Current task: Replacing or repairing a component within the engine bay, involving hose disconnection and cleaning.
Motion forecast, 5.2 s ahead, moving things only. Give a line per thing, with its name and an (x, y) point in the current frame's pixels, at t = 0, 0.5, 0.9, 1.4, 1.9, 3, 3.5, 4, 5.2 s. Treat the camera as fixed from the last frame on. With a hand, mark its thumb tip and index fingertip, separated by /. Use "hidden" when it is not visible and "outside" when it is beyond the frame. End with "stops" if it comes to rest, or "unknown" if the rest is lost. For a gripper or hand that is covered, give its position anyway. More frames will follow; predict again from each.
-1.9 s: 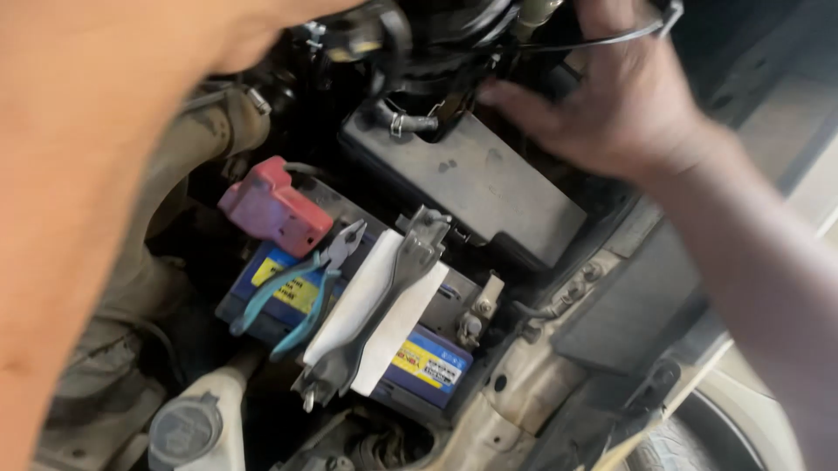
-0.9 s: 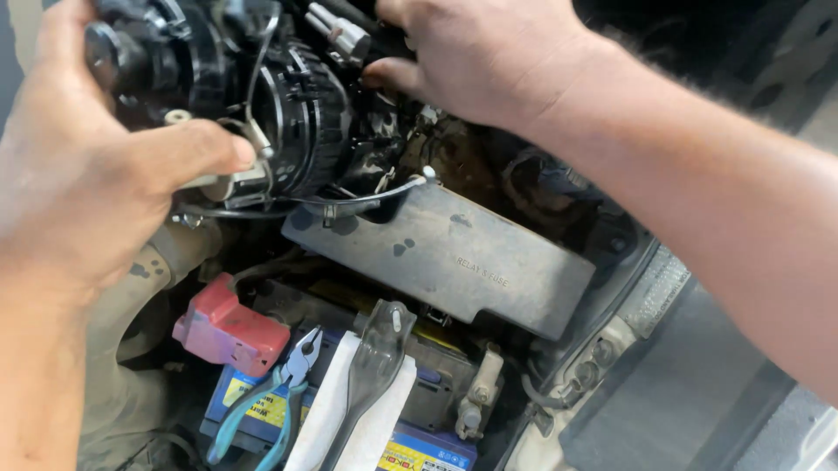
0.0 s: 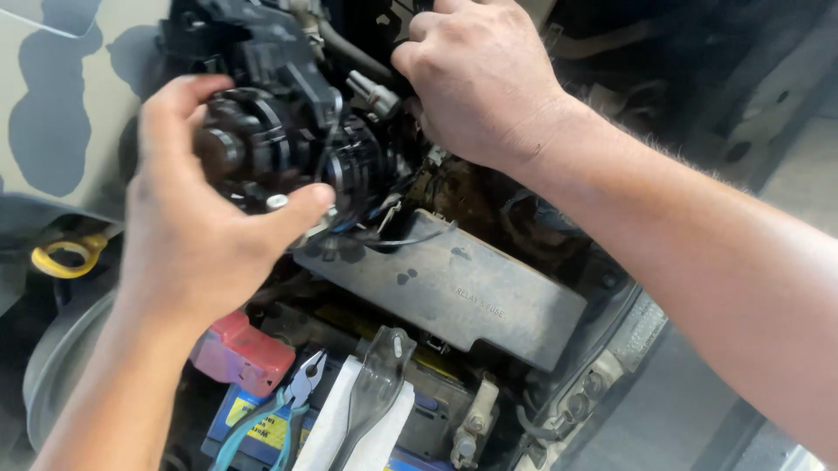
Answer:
black fuel filter assembly: (281, 137) (174, 129) (198, 167) (257, 233) (399, 174) (441, 196) (440, 201) (463, 224) (437, 167)
grey fuel hose with metal clamps: (354, 55) (440, 76) (440, 76) (440, 76) (440, 76) (440, 76) (440, 76) (440, 76) hidden
left hand: (316, 190)/(207, 74) (82, 164)/(84, 134) (114, 195)/(30, 101) (250, 284)/(140, 174) (417, 233)/(358, 114) (472, 245)/(421, 177) (469, 250)/(418, 190) (479, 266)/(458, 230) (452, 227)/(412, 135)
right hand: (420, 88)/(427, 76) outside (440, 170)/(433, 168) (449, 203)/(447, 190) (492, 193)/(492, 163) (480, 171)/(483, 123) (470, 177)/(469, 119) (464, 141)/(474, 135) (522, 188)/(494, 131)

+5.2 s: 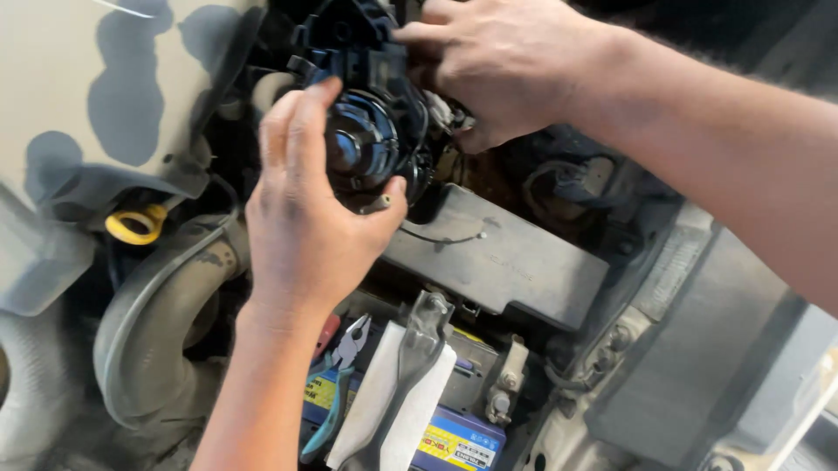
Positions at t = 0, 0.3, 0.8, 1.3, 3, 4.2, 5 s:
black fuel filter assembly: (364, 124) (359, 115) (370, 121) (386, 96) hidden (373, 126) (396, 124)
left hand: (394, 185)/(326, 92) (393, 181)/(330, 83) (399, 168)/(330, 79) (372, 94)/(291, 36) unknown
right hand: (473, 140)/(438, 85) (448, 145)/(461, 93) (448, 125)/(442, 84) (542, 70)/(576, 45) (534, 127)/(576, 110) (546, 118)/(581, 122) (545, 101)/(587, 100)

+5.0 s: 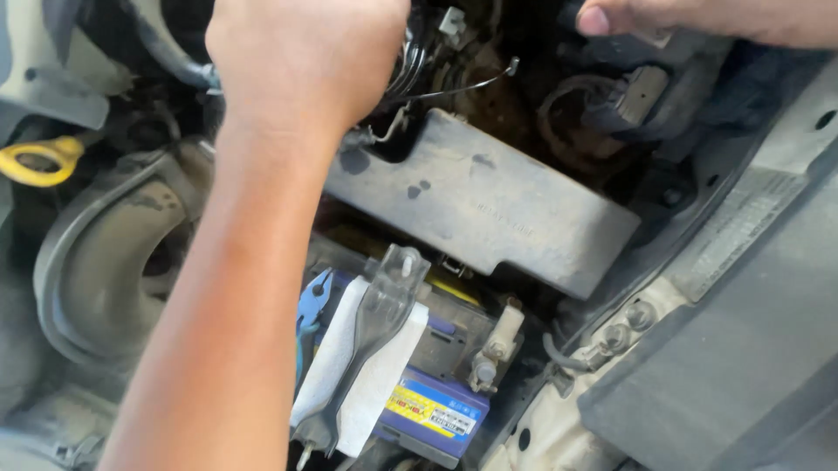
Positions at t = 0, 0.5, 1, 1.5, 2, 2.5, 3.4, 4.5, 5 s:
black fuel filter assembly: (412, 55) (385, 38) (375, 131) (388, 69) (390, 69) (376, 57) (347, 38) (348, 41) (346, 53)
left hand: (367, 19)/(360, 19) (400, 56)/outside (331, 269)/(328, 244) (473, 127)/(466, 126) (472, 110)/(466, 111) (465, 102)/(466, 109) (461, 105)/(442, 67) (479, 111)/(455, 76) (469, 106)/(451, 87)
right hand: (585, 54)/(634, 57) (582, 91)/(580, 65) (481, 242)/(478, 225) (511, 120)/(510, 110) (511, 130)/(505, 127) (511, 132)/(504, 132) (523, 116)/(504, 128) (500, 120)/(484, 138) (493, 113)/(485, 135)

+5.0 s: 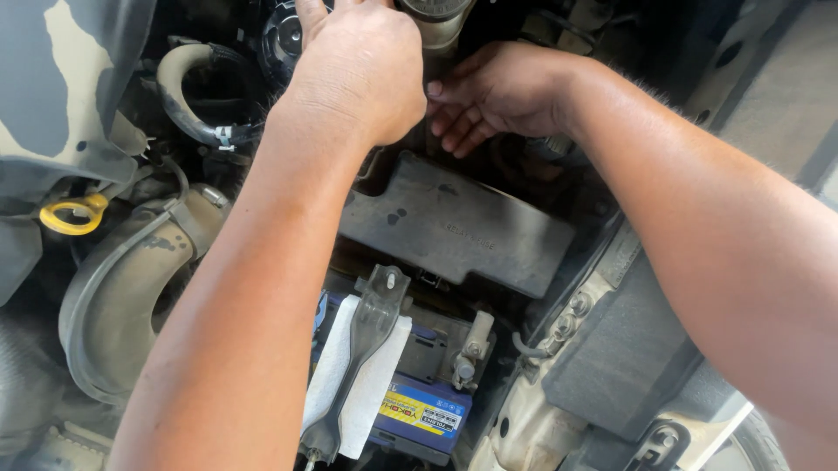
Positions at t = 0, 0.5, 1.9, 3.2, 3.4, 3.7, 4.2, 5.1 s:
black fuel filter assembly: (288, 50) (283, 44) hidden (258, 108) stops
right hand: (428, 94)/(425, 116) (444, 106)/(439, 102) (423, 103)/(459, 141) (418, 172)/(452, 126) (423, 178)/(448, 127) (427, 173)/(457, 122) (429, 169)/(457, 116) (434, 169)/(457, 116)

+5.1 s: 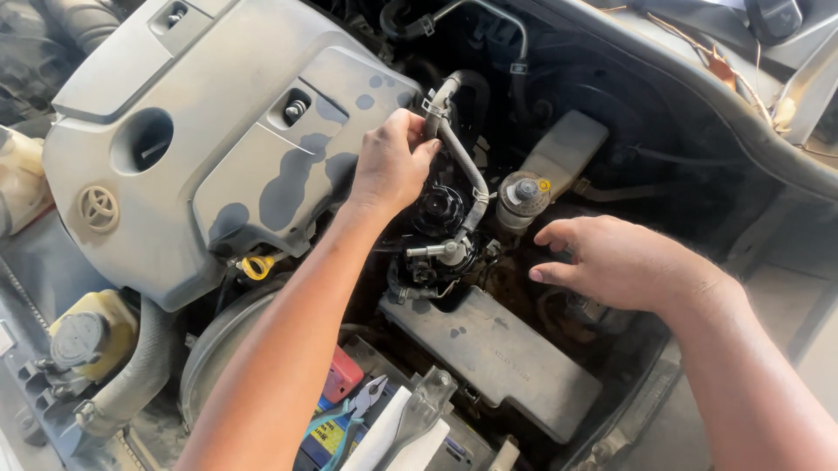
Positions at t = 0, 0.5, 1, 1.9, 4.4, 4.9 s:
grey fuel hose with metal clamps: (461, 154) (461, 163) (471, 185) (447, 167) hidden (499, 187)
left hand: (436, 142)/(426, 133) (447, 152)/(427, 134) (430, 142)/(424, 137) (422, 162)/(395, 168) (314, 242)/(302, 238) (413, 297)/(404, 280)
right hand: (531, 273)/(545, 241) (531, 272)/(545, 239) (536, 274)/(551, 240) (508, 194)/(500, 180) unknown

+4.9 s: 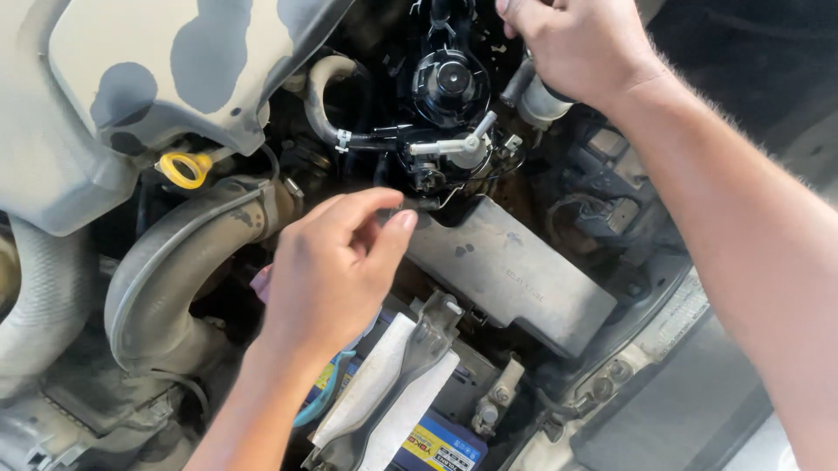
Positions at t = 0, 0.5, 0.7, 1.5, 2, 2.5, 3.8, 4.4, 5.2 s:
black fuel filter assembly: (452, 107) (452, 107) (446, 94) (432, 100) (427, 102) (433, 100) (463, 118) stops
grey fuel hose with metal clamps: (521, 76) (501, 64) (492, 59) (477, 79) (468, 47) (480, 62) (496, 62) stops
left hand: (407, 221)/(393, 198) (473, 164)/(455, 137) (472, 164)/(457, 133) (466, 164)/(446, 146) (452, 160)/(447, 155) (475, 163)/(450, 151) (477, 100)/(403, 108) (387, 249)/(384, 209) (391, 193)/(397, 165)
right hand: (502, 3)/(504, 24) (480, 22)/(471, 18) (474, 20)/(474, 14) (473, 32)/(465, 31) (479, 54)/(468, 48) (503, 52)/(491, 29) (510, 101)/(487, 75) (547, 135)/(530, 89) (535, 143)/(525, 97)

